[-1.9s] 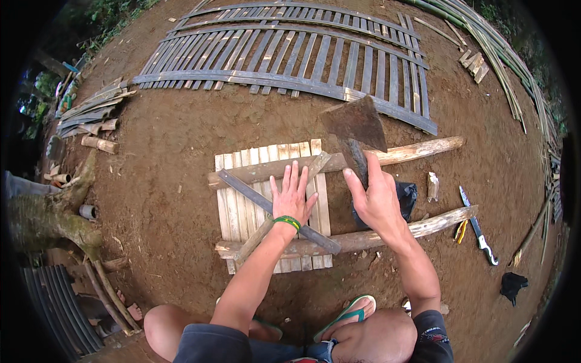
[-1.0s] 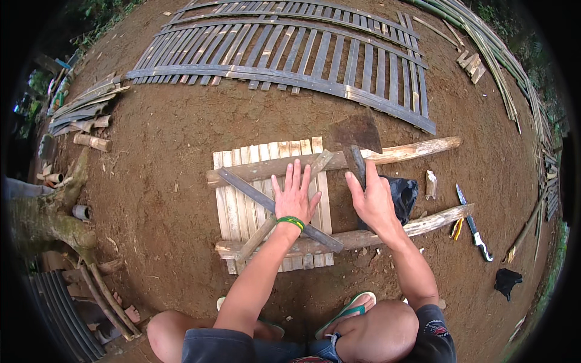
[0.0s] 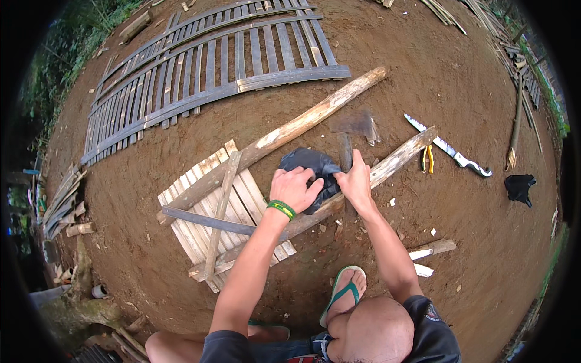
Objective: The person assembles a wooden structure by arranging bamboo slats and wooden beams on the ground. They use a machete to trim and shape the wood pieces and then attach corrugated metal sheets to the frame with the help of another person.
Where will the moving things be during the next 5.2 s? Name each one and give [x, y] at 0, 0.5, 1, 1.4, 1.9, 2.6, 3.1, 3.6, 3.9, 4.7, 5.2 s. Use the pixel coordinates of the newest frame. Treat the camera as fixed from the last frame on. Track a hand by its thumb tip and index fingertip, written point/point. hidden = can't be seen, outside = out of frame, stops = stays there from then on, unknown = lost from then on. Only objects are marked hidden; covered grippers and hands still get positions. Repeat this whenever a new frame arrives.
hatchet with dark handle: [345, 140] [340, 132] [343, 136] [318, 129] [301, 194] [230, 259] [220, 262] [205, 266] stops
small nail: hidden hidden [302, 178] [239, 210] hidden hidden hidden hidden hidden hidden hidden
left hand: [318, 178]/[309, 182] [305, 179]/[303, 177] [304, 176]/[299, 175] [238, 214]/[235, 208] [209, 266]/[206, 264] [212, 266]/[209, 264] [214, 266]/[210, 264] stops
right hand: [337, 170]/[348, 155] [336, 164]/[343, 147] [330, 167]/[343, 151] [304, 160]/[313, 148] [306, 218]/[304, 206] [249, 277]/[254, 265] [244, 275]/[243, 258] [230, 277]/[225, 260] stops

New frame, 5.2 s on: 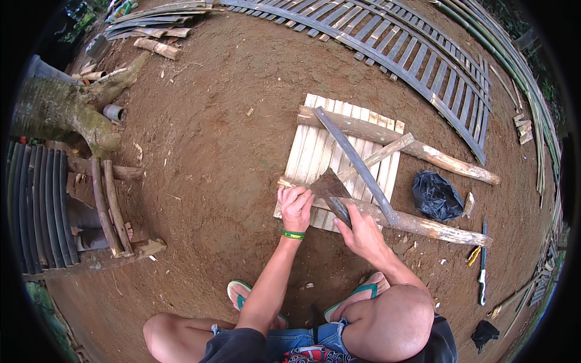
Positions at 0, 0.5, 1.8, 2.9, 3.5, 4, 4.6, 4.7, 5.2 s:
hatchet with dark handle: [331, 193] [334, 198] [356, 210] [445, 230] [445, 263] stops
bamboo slat seat panel with two wooden poles: [363, 167] [363, 167] [363, 167] [363, 167] [363, 167] [363, 167] [365, 173] [367, 173] [387, 159]
black plastic bag of nails: [437, 196] [437, 196] [437, 196] [437, 196] [437, 196] [475, 200] [494, 221] [494, 221] hidden
left hand: [311, 197]/[310, 192] [314, 196]/[313, 190] [301, 197]/[297, 204] [319, 191]/[307, 183] [368, 186]/[353, 153] [364, 187]/[352, 155] [367, 190]/[356, 154] [367, 188]/[355, 153] [322, 126]/[325, 114]
right hand: [339, 221]/[347, 203] [340, 224]/[346, 211] [340, 222]/[348, 203] [427, 247]/[441, 237] [420, 213]/[454, 190] [502, 198]/[502, 192] [455, 226]/[449, 230] [456, 226]/[451, 229] unknown

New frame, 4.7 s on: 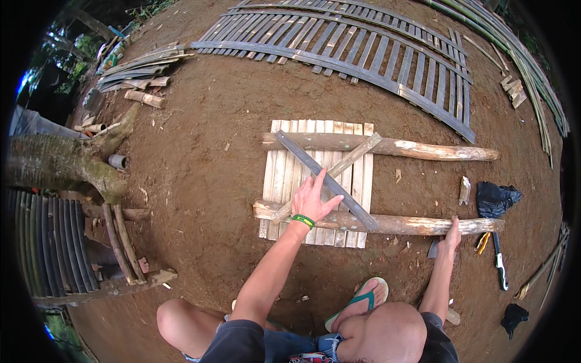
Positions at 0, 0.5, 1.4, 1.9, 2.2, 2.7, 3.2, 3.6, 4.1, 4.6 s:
bamboo slat seat panel with two wooden poles: [342, 183] [315, 172] [236, 179] [253, 126] [245, 115] [212, 80] [167, 60] [182, 49] stops
left hand: [338, 198]/[320, 168] [255, 156]/[270, 141] [82, 244]/[75, 230] [80, 240]/[80, 225] [114, 235]/[120, 228] [126, 235]/[133, 227] [116, 228]/[121, 215] [118, 215]/[124, 199] [122, 218]/[130, 202] [128, 219]/[135, 209]

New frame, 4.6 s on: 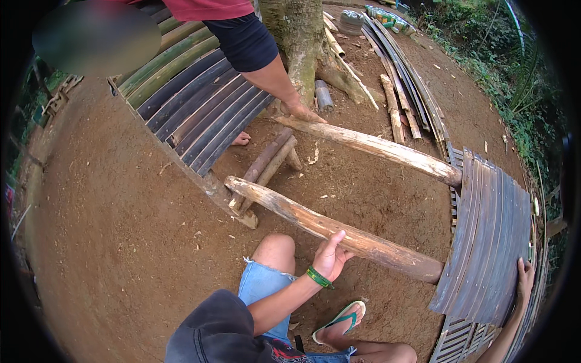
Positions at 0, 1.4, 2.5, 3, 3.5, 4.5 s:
bamboo slat seat panel with two wooden poles: [477, 236] [456, 239] [455, 249] [459, 249] [459, 247] [563, 168]
left hand: [341, 232]/[349, 229] [311, 195]/[312, 199] [306, 211]/[300, 170] [367, 217]/[372, 151] [368, 260]/[352, 236] unknown
right hand: [524, 261]/[523, 262] [498, 249]/[497, 255] [499, 266]/[493, 273] [505, 267]/[500, 274] [502, 279]/[502, 276] unknown

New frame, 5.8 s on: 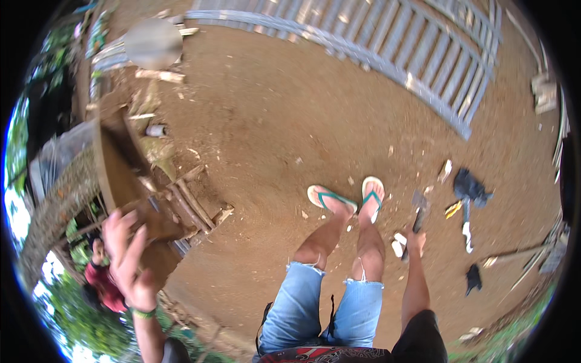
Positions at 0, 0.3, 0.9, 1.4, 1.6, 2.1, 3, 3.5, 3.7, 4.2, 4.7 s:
hatchet with dark handle: [420, 213] [400, 141] [140, 71] [116, 80] [105, 98] [154, 226] [197, 243] [148, 183] [143, 166] [156, 182] [200, 267]
bamboo slat seat panel with two wooden poles: [136, 200] [112, 190] [167, 185] [167, 178] [170, 172] [177, 162] [215, 119] [215, 114] [213, 125] [212, 135] [214, 132]
left hand: [152, 275]/[143, 225] [182, 252]/[160, 214] [199, 254]/[174, 232] [136, 178]/[172, 155] [144, 171]/[173, 144] [132, 162]/[165, 124] [177, 122]/[233, 61] [170, 110]/[217, 28] [168, 140]/[209, 64] [153, 172]/[185, 89] [144, 163]/[173, 82]
right hand: [410, 225]/[413, 231] [371, 171]/[384, 170] [132, 86]/[141, 75] [108, 94]/[107, 87] [94, 103]/[97, 97] [145, 220]/[146, 218] [188, 235]/[187, 236] [139, 177]/[141, 180] [134, 165]/[132, 166] [144, 177]/[147, 179] [188, 250]/[189, 245]

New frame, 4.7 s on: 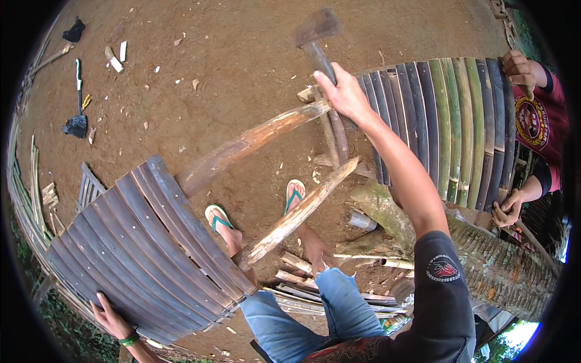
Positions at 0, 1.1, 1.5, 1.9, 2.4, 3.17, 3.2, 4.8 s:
hatchet with dark handle: [317, 47] [341, 74] [368, 209] [362, 220] [362, 225] [353, 195] [355, 196] [302, 342]
bamboo slat seat panel with two wooden poles: [159, 247] [155, 218] [158, 218] [159, 219] [162, 219] [168, 224] [170, 225] [183, 241]
left hand: [98, 294]/[91, 295] [88, 253]/[82, 249] [88, 247]/[87, 243] [85, 249]/[82, 248] [83, 247]/[81, 245] [101, 260]/[95, 253] [104, 261]/[96, 253] [97, 247]/[123, 222]
right hand: [323, 88]/[331, 90] [346, 99]/[356, 98] [371, 229]/[377, 227] [371, 224]/[376, 222] [375, 214]/[374, 210] [360, 214]/[364, 210] [360, 217]/[365, 213] [285, 352]/[290, 348]

